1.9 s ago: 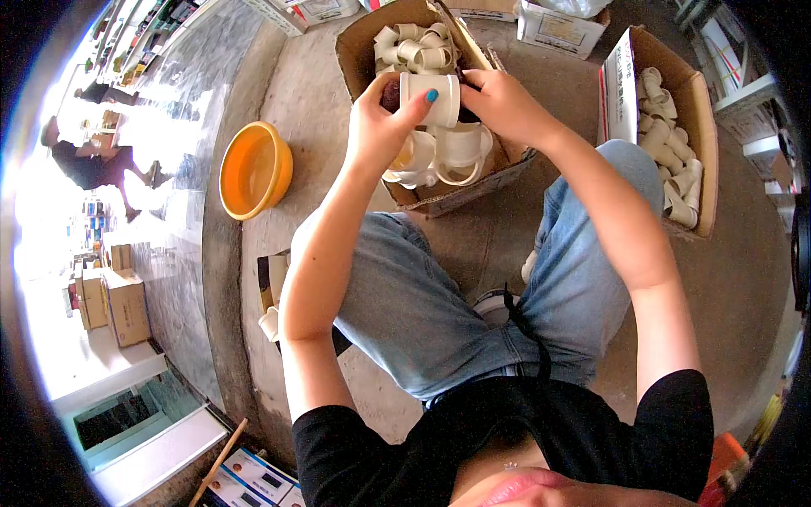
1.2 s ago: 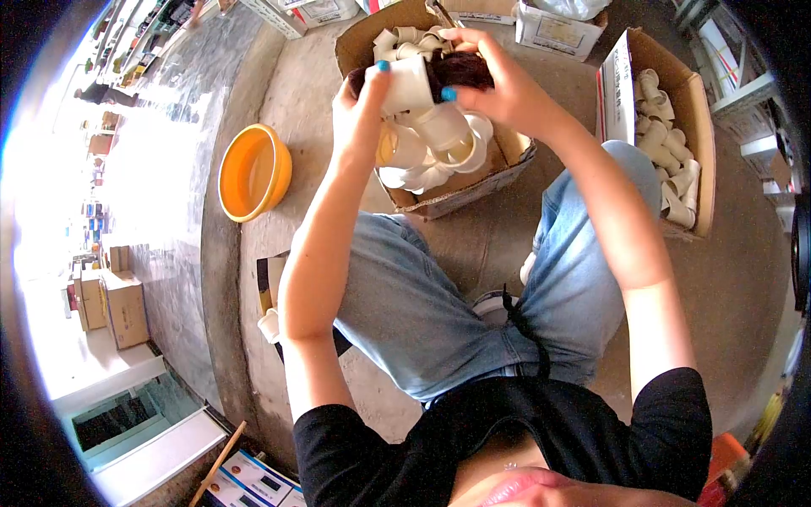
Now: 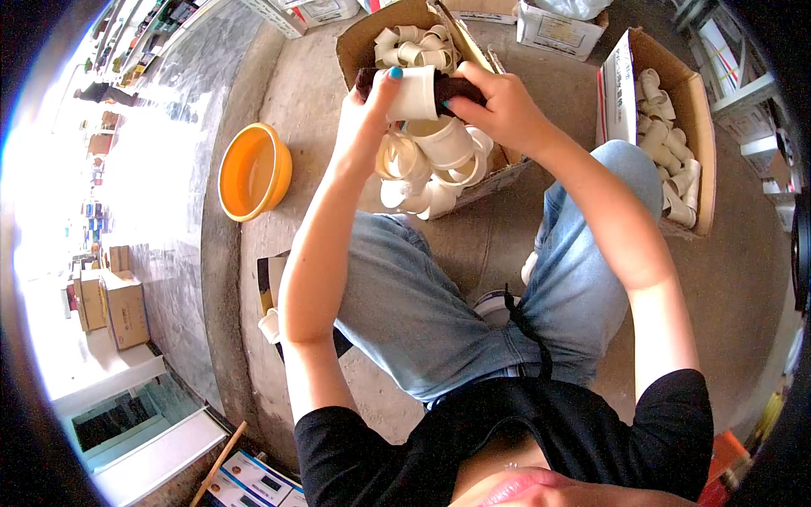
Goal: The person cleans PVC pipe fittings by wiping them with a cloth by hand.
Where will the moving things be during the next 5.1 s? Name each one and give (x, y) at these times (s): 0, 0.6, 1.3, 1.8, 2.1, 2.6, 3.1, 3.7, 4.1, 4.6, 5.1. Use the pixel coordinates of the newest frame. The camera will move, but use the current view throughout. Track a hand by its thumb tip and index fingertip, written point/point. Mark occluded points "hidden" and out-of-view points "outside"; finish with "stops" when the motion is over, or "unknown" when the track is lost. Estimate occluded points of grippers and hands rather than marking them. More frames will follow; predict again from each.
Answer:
string-tied bunch of white PVC fittings: (428, 137) (439, 124) (428, 152) (426, 138) (439, 138) (414, 110) (436, 139) (431, 126) (436, 117) (404, 103) (396, 147)
dark maroon cloth: (454, 91) (483, 108) (447, 96) (457, 92) (490, 125) (441, 55) (448, 82) (466, 91) (490, 79) (537, 33) (555, 159)
left hand: (393, 70)/(400, 82) (440, 128)/(417, 77) (392, 79)/(419, 99) (412, 87)/(406, 83) (446, 132)/(422, 84) (384, 72)/(369, 70) (381, 67)/(408, 83) (425, 98)/(395, 78) (434, 91)/(399, 56) (286, 68)/(351, 43) (298, 75)/(365, 57)
right hand: (449, 103)/(455, 85) (467, 82)/(481, 104) (449, 113)/(429, 78) (447, 107)/(452, 83) (452, 92)/(454, 121) (477, 63)/(464, 16) (463, 99)/(431, 82) (475, 69)/(457, 56) (496, 43)/(483, 49) (579, 6)/outside (511, 104)/(475, 84)

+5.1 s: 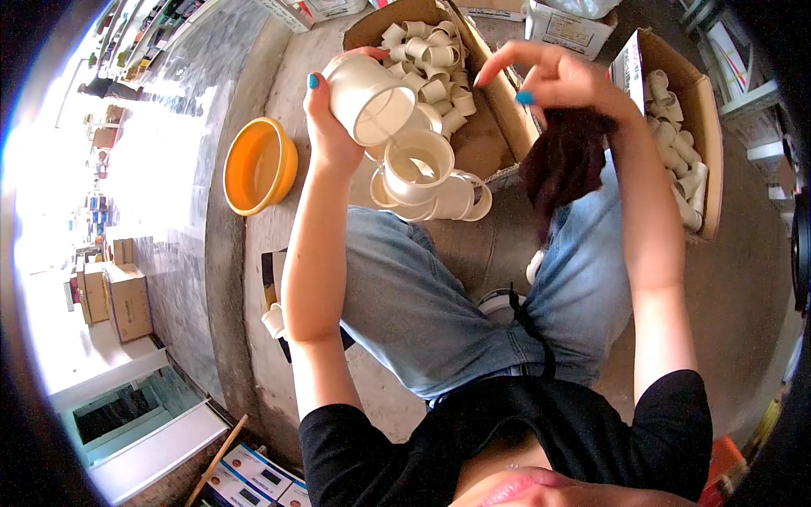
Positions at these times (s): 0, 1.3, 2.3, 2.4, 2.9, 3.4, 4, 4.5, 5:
string-tied bunch of white PVC fittings: (403, 146) (462, 137) (456, 119) (453, 127) (474, 131) (450, 134) (457, 134) (481, 120) (483, 125)
dark maroon cloth: (565, 162) (523, 164) (496, 53) (480, 75) (491, 67) (485, 91) (482, 89) (511, 74) (507, 78)
left hand: (303, 72)/(371, 53) (452, 156)/(457, 90) (448, 96)/(424, 66) (450, 100)/(426, 74) (479, 141)/(462, 85) (449, 111)/(427, 71) (458, 109)/(432, 74) (459, 109)/(446, 83) (470, 121)/(467, 104)
right hand: (522, 105)/(484, 82) (483, 115)/(473, 115) (487, 65)/(487, 24) (466, 104)/(458, 49) (472, 74)/(470, 67) (474, 96)/(461, 66) (466, 94)/(463, 64) (495, 48)/(484, 46) (499, 49)/(493, 55)

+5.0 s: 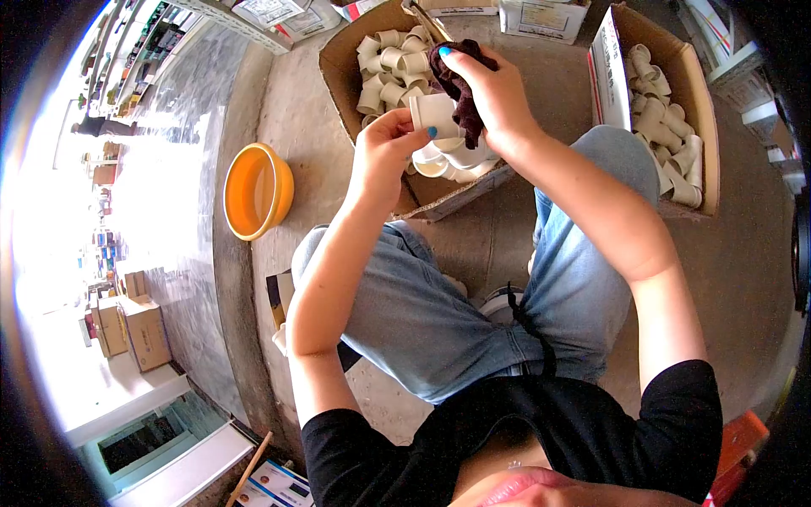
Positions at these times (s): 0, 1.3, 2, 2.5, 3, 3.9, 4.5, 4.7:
string-tied bunch of white PVC fittings: (446, 134) (415, 146) (428, 152) (449, 136) (436, 138) (414, 158) (450, 141) (454, 140)
dark maroon cloth: (461, 84) (427, 111) (425, 112) (463, 76) (441, 83) (421, 127) (467, 89) (463, 88)
left hand: (431, 133)/(429, 116) (405, 134)/(403, 127) (414, 126)/(413, 121) (441, 128)/(431, 107) (421, 114)/(424, 116) (412, 130)/(415, 128) (438, 151)/(435, 136) (448, 150)/(440, 127)
right hand: (447, 57)/(445, 62) (408, 116)/(406, 95) (406, 119)/(409, 104) (455, 39)/(446, 47) (426, 78)/(426, 65) (408, 141)/(403, 120) (451, 56)/(440, 67) (452, 53)/(443, 63)

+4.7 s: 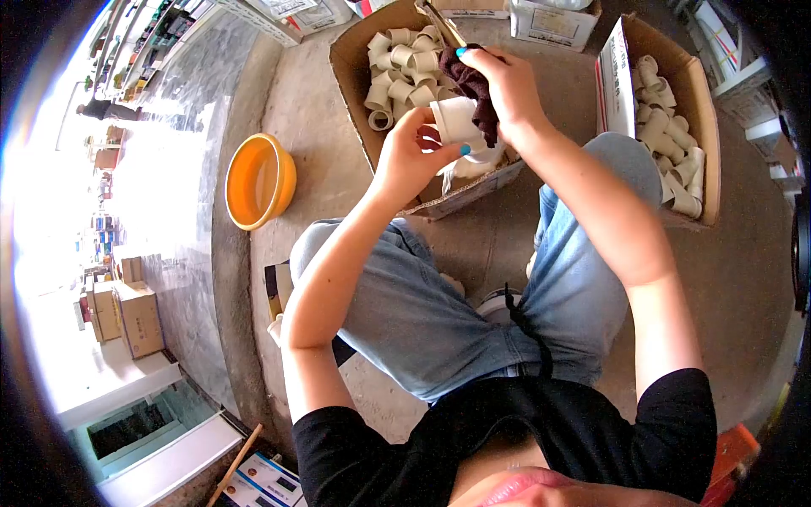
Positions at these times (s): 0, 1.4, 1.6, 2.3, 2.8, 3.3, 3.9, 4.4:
string-tied bunch of white PVC fittings: (463, 137) (420, 158) (438, 142) (437, 134) (455, 144) (435, 161) (421, 164) (454, 140)
dark maroon cloth: (474, 86) (426, 125) (448, 94) (456, 103) (461, 98) (439, 123) (430, 134) (475, 95)
left hand: (456, 146)/(449, 124) (418, 128)/(423, 124) (440, 144)/(431, 139) (442, 149)/(435, 144) (450, 140)/(446, 133) (432, 137)/(434, 127) (428, 139)/(433, 131) (441, 153)/(438, 143)
right hand: (466, 52)/(456, 61) (417, 138)/(410, 115) (428, 95)/(429, 79) (435, 97)/(435, 87) (455, 74)/(444, 79) (428, 129)/(418, 112) (423, 143)/(414, 127) (462, 59)/(446, 72)

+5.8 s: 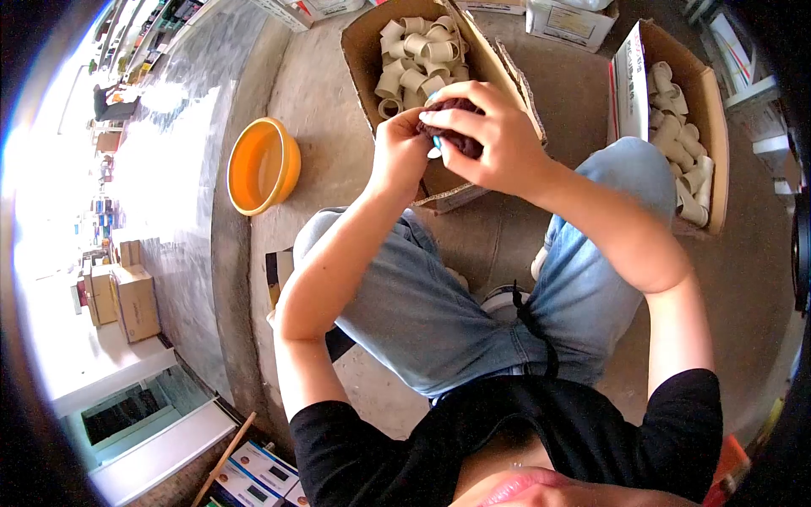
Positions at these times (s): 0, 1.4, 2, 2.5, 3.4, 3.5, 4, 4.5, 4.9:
string-tied bunch of white PVC fittings: (435, 147) (489, 132) (463, 127) (447, 147) (486, 124) (478, 129) (475, 127) (461, 140) (487, 128)
dark maroon cloth: (454, 127) (505, 74) (480, 84) (461, 121) (500, 80) (493, 85) (496, 90) (473, 107) (509, 78)
left hand: (445, 125)/(450, 117) (484, 136)/(477, 119) (468, 141)/(456, 137) (450, 127)/(455, 120) (466, 111)/(471, 114) (465, 113)/(472, 114) (480, 149)/(471, 144) (453, 124)/(454, 115) (477, 144)/(486, 125)
right hand: (444, 140)/(435, 120) (503, 42)/(488, 53) (468, 80)/(462, 65) (459, 130)/(443, 110) (494, 57)/(484, 58) (481, 78)/(472, 62) (470, 76)/(465, 74) (455, 112)/(447, 95) (508, 42)/(492, 50)

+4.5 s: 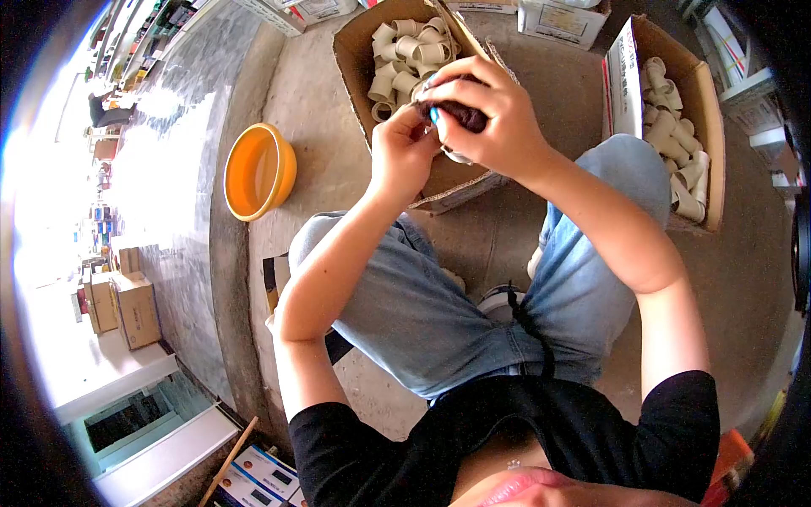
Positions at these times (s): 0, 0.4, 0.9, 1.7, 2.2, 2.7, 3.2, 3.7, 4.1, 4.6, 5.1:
string-tied bunch of white PVC fittings: (449, 144) (475, 131) (442, 139) (459, 114) (431, 113) (428, 120) (421, 114) (415, 125) (417, 119) (411, 115) (428, 129)
dark maroon cloth: (459, 112) (496, 80) (467, 108) (504, 71) (471, 72) (466, 95) (454, 76) (453, 85) (463, 79) (444, 74) (463, 85)
left hand: (441, 128)/(442, 120) (466, 148)/(474, 129) (437, 130)/(433, 126) (411, 99)/(416, 94) (382, 93)/(387, 88) (383, 97)/(387, 92) (369, 88)/(374, 86) (360, 92)/(369, 88) (386, 87)/(388, 80) (376, 95)/(361, 63) (398, 106)/(400, 79)
right hand: (441, 117)/(432, 100) (493, 44)/(478, 52) (461, 118)/(438, 105) (504, 40)/(506, 12) (472, 98)/(455, 67) (452, 103)/(450, 69) (456, 99)/(449, 69) (455, 119)/(423, 89) (455, 105)/(456, 53) (453, 97)/(431, 45) (462, 98)/(450, 62)

